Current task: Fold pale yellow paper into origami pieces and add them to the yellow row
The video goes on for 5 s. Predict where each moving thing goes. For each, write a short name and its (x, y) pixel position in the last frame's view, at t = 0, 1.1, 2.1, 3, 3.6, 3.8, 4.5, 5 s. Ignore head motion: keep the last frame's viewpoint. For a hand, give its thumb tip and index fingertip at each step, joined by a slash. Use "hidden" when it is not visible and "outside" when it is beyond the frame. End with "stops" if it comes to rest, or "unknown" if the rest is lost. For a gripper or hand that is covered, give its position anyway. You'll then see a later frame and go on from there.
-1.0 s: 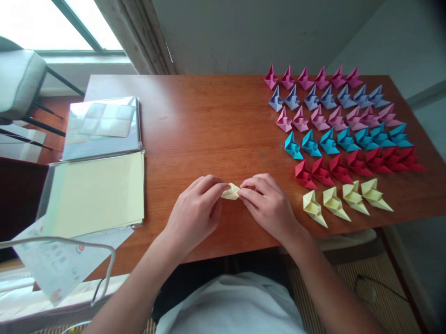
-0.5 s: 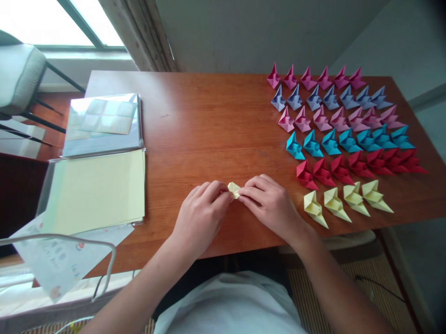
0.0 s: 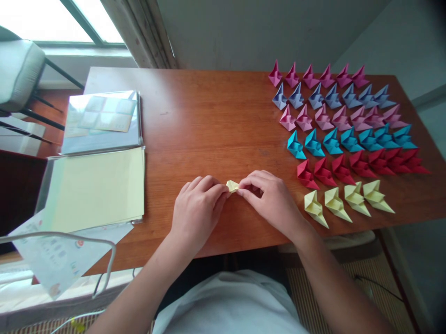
pale yellow origami boat: (233, 186) (233, 187) (237, 171) (237, 172) (240, 176) (240, 176) (242, 178) (244, 182)
left hand: (229, 192)/(226, 195) (226, 189)/(230, 181) (238, 173)/(238, 178) (246, 181)/(240, 182) (245, 184)/(244, 183) (244, 184)/(245, 186) (247, 187)/(245, 192) (248, 188)/(248, 194)
right hand: (239, 189)/(240, 193) (237, 189)/(238, 189) (258, 168)/(244, 176) (243, 178)/(241, 184) (244, 176)/(241, 180) (244, 176)/(241, 182) (244, 177)/(243, 183) (245, 175)/(244, 185)

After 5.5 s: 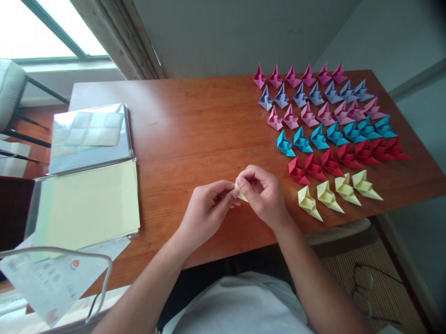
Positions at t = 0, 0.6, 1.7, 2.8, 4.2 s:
pale yellow origami boat: (240, 191) (228, 182) (243, 196) (232, 180) (229, 178)
left hand: (243, 195)/(242, 201) (235, 185)/(228, 193) (246, 198)/(231, 209) (229, 177)/(226, 183) (224, 181)/(228, 182)
right hand: (237, 179)/(239, 189) (231, 181)/(235, 196) (240, 181)/(245, 198) (225, 190)/(226, 198) (235, 180)/(230, 180)

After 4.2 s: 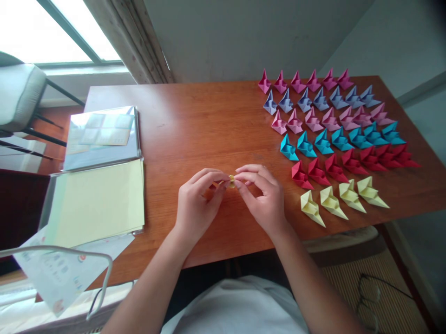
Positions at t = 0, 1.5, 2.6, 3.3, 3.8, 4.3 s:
pale yellow origami boat: (232, 180) (231, 178) (226, 177) (421, 189) (391, 185) (393, 184)
left hand: (227, 182)/(230, 183) (217, 178)/(221, 180) (209, 173)/(211, 170) (226, 182)/(225, 177) (225, 183)/(227, 179) (226, 183)/(228, 180)
right hand: (238, 182)/(233, 181) (250, 176)/(248, 180) (249, 183)/(245, 185) (437, 211)/(432, 211) (408, 201)/(403, 201) (405, 201)/(401, 200)

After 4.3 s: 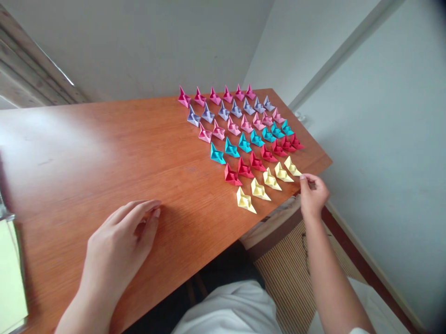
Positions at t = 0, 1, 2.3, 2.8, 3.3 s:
pale yellow square paper sheet: (10, 276) (10, 276) outside outside (139, 232)
left hand: (155, 213)/(160, 208) (155, 215)/(162, 209) outside/(6, 266) (44, 306)/(38, 286) (49, 285)/outside
right hand: (303, 176)/(302, 176) (277, 206)/(272, 204) (147, 253)/(139, 261) (143, 254)/(140, 220) (183, 211)/(186, 182)

